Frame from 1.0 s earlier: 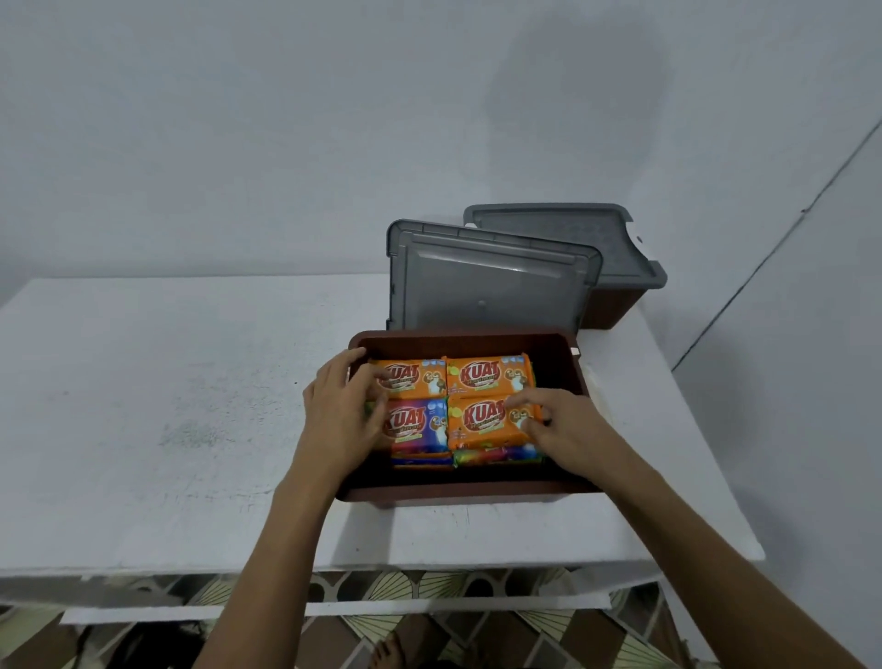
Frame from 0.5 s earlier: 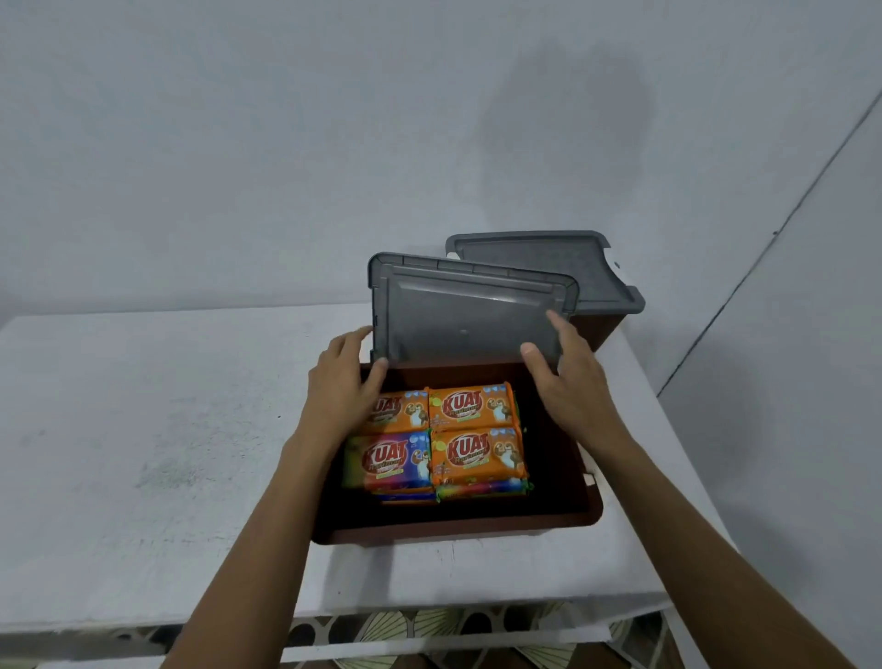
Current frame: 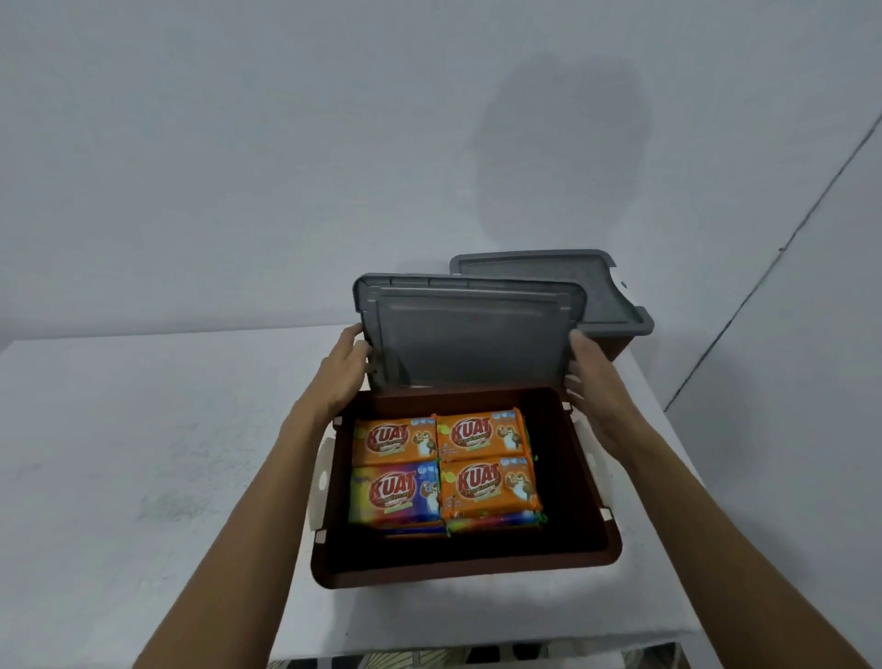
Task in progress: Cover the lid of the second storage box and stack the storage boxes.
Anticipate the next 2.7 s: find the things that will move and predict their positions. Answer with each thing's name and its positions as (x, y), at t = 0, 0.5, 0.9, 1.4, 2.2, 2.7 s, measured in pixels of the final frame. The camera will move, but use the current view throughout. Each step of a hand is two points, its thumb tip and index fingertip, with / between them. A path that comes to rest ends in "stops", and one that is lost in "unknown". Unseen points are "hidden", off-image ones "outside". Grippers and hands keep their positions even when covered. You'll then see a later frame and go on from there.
gray plastic lid: (470, 332) (462, 445) (465, 469) (462, 479) (473, 469) (578, 419)
brown storage box with snacks: (466, 488) (466, 488) (466, 488) (466, 488) (476, 566) (578, 506)
left hand: (362, 340)/(369, 324) (331, 422)/(342, 407) (336, 472)/(336, 426) (337, 482)/(329, 451) (378, 474)/(347, 430) (506, 424)/(462, 380)
right hand: (571, 333)/(557, 332) (595, 386)/(565, 403) (568, 450)/(567, 414) (575, 460)/(577, 435) (562, 464)/(583, 412) (665, 410)/(684, 375)

